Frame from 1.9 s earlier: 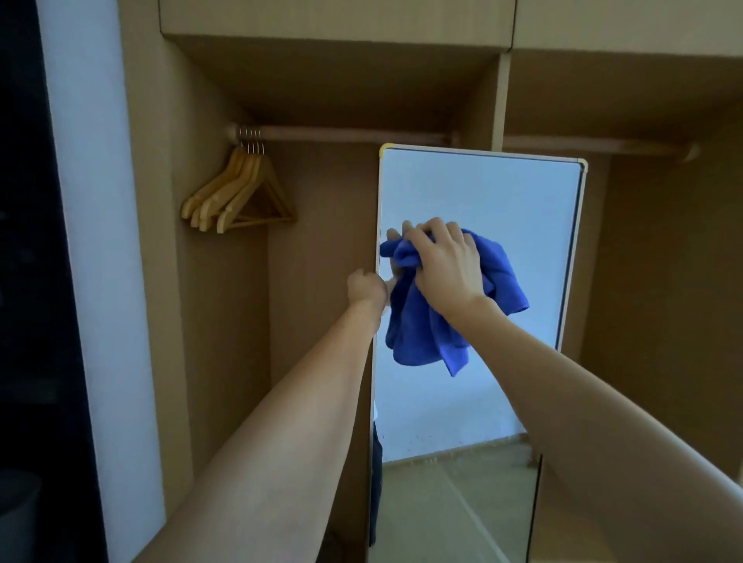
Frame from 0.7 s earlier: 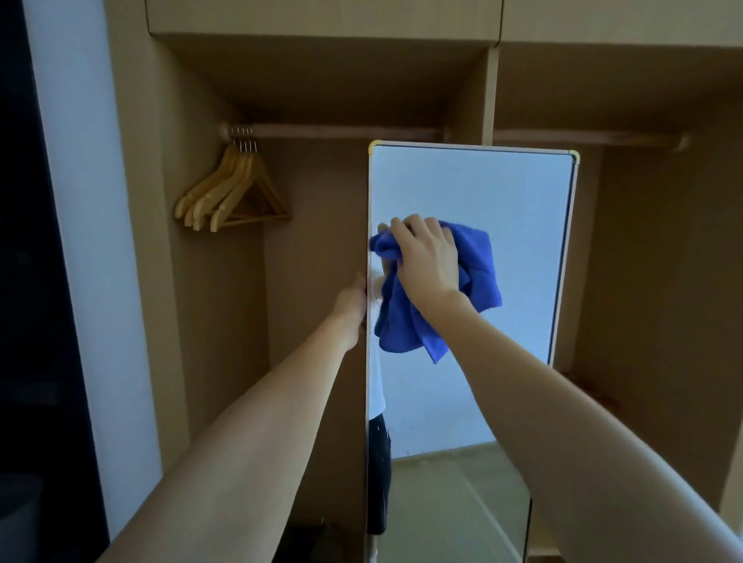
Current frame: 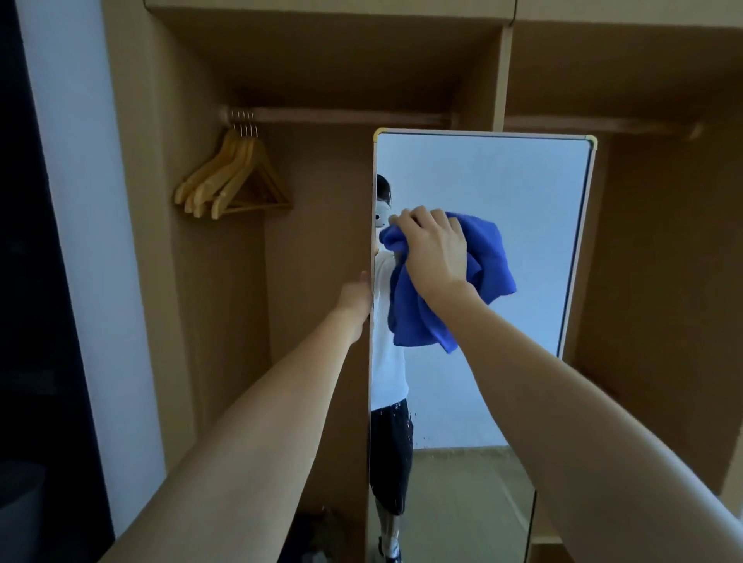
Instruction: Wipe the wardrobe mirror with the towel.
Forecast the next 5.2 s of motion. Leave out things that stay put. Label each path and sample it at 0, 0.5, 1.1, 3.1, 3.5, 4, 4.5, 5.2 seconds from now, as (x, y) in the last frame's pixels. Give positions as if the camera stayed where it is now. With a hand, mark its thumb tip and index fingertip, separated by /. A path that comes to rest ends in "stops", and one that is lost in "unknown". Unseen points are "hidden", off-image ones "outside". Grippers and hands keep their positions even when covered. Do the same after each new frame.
blue towel: (443, 279) (439, 328) (452, 355) (518, 323) (517, 362) (522, 356) (544, 310) (562, 305)
left hand: (366, 272)/(380, 283) (368, 279)/(381, 290) (367, 290)/(371, 299) (362, 300)/(360, 306) (367, 297)/(367, 306) (360, 299)/(358, 307) (362, 300)/(366, 305) (363, 302)/(360, 306)
right hand: (414, 242)/(406, 233) (429, 292)/(414, 262) (432, 334)/(420, 311) (493, 284)/(488, 268) (499, 329)/(490, 302) (507, 313)/(501, 296) (530, 269)/(522, 257) (550, 265)/(542, 255)

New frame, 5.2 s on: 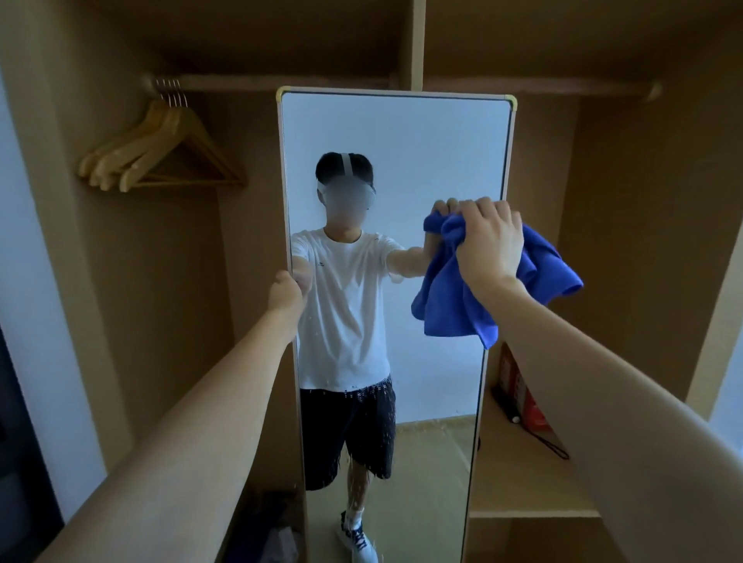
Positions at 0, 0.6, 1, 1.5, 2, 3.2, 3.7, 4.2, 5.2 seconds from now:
blue towel: (485, 277) (481, 332) (482, 331) (486, 286) (469, 349) (448, 255) (425, 328) (399, 311) (360, 334)
left hand: (284, 278)/(289, 283) (282, 278)/(285, 284) (282, 278)/(285, 284) (282, 280)/(287, 286) (282, 279)/(288, 284) (283, 281)/(291, 288) (281, 284)/(287, 289) (280, 283)/(290, 288) (287, 286)/(310, 290)
right hand: (473, 235)/(466, 225) (470, 295)/(463, 274) (471, 293)/(468, 276) (475, 238)/(470, 228) (454, 304)/(450, 296) (434, 204)/(429, 199) (398, 296)/(388, 288) (373, 275)/(361, 265) (342, 301)/(328, 292)

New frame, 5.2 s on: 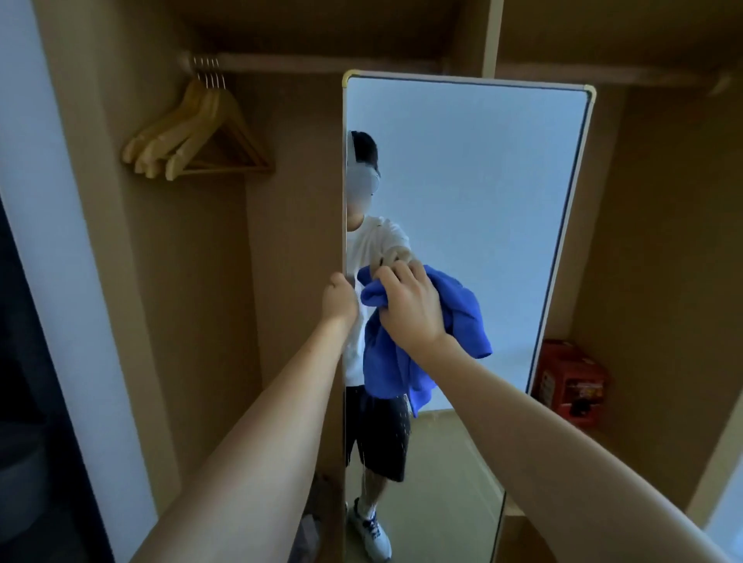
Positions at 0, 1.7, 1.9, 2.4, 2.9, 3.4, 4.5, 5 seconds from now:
blue towel: (418, 334) (408, 266) (410, 216) (405, 337) (407, 303) (401, 312) (423, 382) (417, 345)
left hand: (338, 280)/(358, 285) (339, 287)/(363, 295) (338, 287)/(351, 285) (348, 285)/(359, 284) (340, 278)/(349, 284) (341, 286)/(371, 294) (335, 323)/(342, 330) (337, 325)/(353, 321)
right hand: (398, 299)/(385, 289) (393, 217)/(379, 201) (382, 159)/(373, 154) (379, 297)/(367, 290) (382, 260)/(368, 256) (388, 266)/(377, 258) (390, 350)/(386, 353) (431, 296)/(421, 291)

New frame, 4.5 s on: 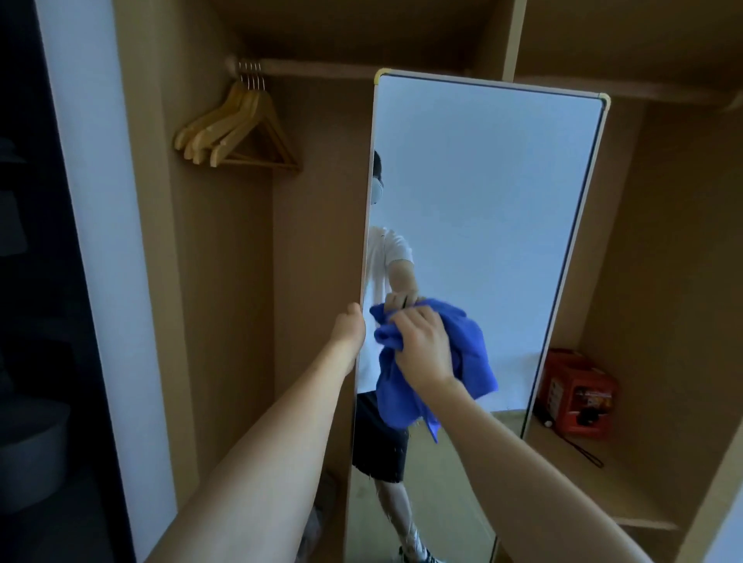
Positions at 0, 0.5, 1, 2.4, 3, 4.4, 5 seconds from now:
blue towel: (431, 366) (428, 328) (447, 404) (442, 429) (476, 427) (470, 413) (506, 374)
right hand: (401, 334)/(397, 337) (443, 284)/(433, 277) (433, 358)/(420, 360) (451, 385)/(442, 382) (472, 390)/(462, 378) (487, 374)/(482, 349) (531, 347)/(530, 328)

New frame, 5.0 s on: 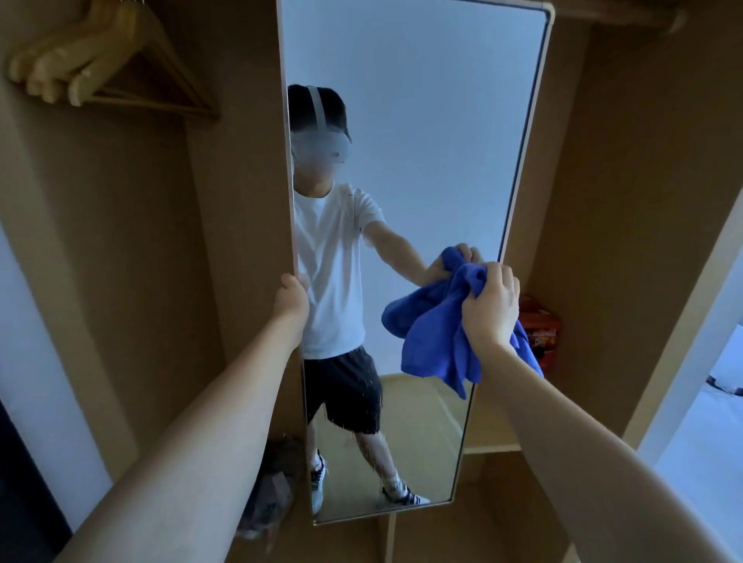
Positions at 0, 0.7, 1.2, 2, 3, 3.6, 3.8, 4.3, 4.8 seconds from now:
blue towel: (457, 327) (463, 302) (464, 351) (460, 344) (386, 311) (357, 336) (355, 322) (352, 375) (353, 324)
left hand: (285, 278)/(293, 287) (287, 277)/(303, 283) (286, 277)/(297, 285) (286, 278)/(295, 285) (290, 285)/(306, 288) (289, 283)/(305, 288) (291, 282)/(309, 286) (294, 285)/(311, 288) (303, 292)/(319, 295)
right hand: (482, 298)/(480, 277) (498, 269)/(491, 251) (489, 314)/(482, 300) (485, 309)/(478, 302) (393, 267)/(380, 263) (381, 290)/(370, 281) (369, 280)/(357, 273) (352, 334)/(337, 329) (323, 295)/(312, 299)

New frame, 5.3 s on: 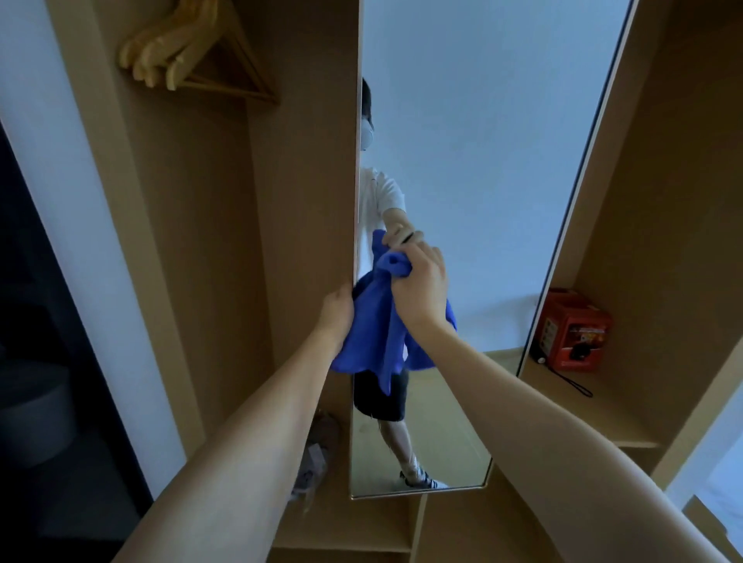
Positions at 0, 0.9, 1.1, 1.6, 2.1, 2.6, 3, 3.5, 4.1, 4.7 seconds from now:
blue towel: (388, 318) (390, 310) (398, 305) (412, 349) (413, 271) (424, 352) (433, 269) (428, 348) (418, 321) (422, 293)
left hand: (350, 284)/(367, 299) (351, 286)/(368, 301) (352, 290)/(367, 305) (351, 290)/(362, 303) (359, 312)/(358, 314) (348, 291)/(352, 309) (351, 292)/(356, 312) (349, 289)/(355, 310) (360, 291)/(369, 308) (349, 332)/(352, 329)
right hand: (407, 276)/(393, 268) (398, 272)/(383, 262) (384, 270)/(383, 254) (386, 348)/(375, 320) (390, 248)/(404, 217) (403, 376)/(388, 350) (407, 269)/(401, 235) (408, 374)/(398, 336) (402, 339)/(392, 308) (404, 288)/(397, 263)

